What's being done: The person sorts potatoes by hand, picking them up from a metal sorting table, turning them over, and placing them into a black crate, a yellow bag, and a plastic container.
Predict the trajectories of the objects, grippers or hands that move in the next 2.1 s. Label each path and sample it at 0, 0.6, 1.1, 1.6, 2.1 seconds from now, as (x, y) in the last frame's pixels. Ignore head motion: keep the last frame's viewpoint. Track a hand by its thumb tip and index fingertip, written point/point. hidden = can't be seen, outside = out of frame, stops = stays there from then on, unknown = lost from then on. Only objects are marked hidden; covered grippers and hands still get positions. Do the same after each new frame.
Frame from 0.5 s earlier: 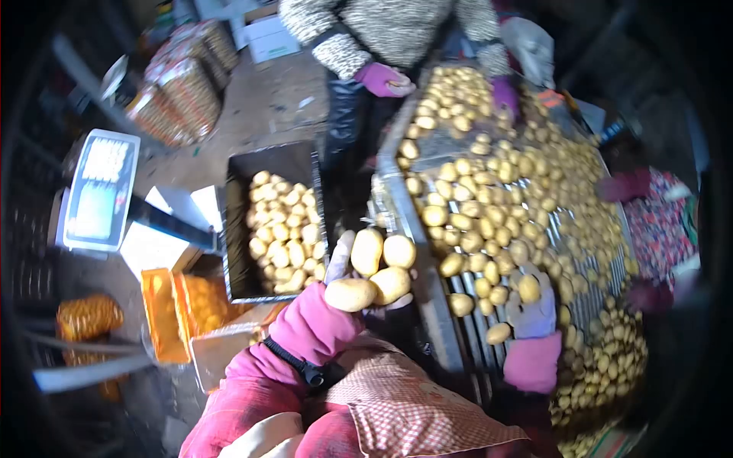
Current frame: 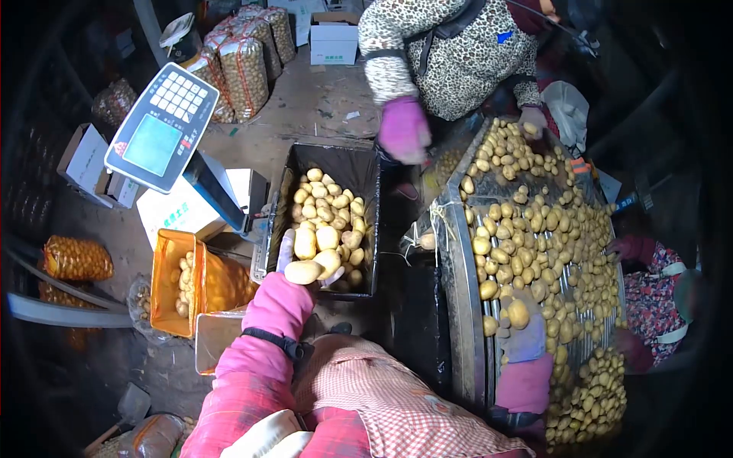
yellow potato: (518, 314) (383, 308) (315, 304) (224, 330) hidden
left hand: (291, 238)/(314, 230) (358, 293)/(378, 289) (287, 284)/(322, 274) (212, 318)/(225, 324) (295, 309)/(293, 301)
right hand: (533, 304)/(519, 292) (431, 306)/(426, 283) (457, 289)/(469, 265) (463, 288)/(473, 264) (465, 289)/(474, 268)

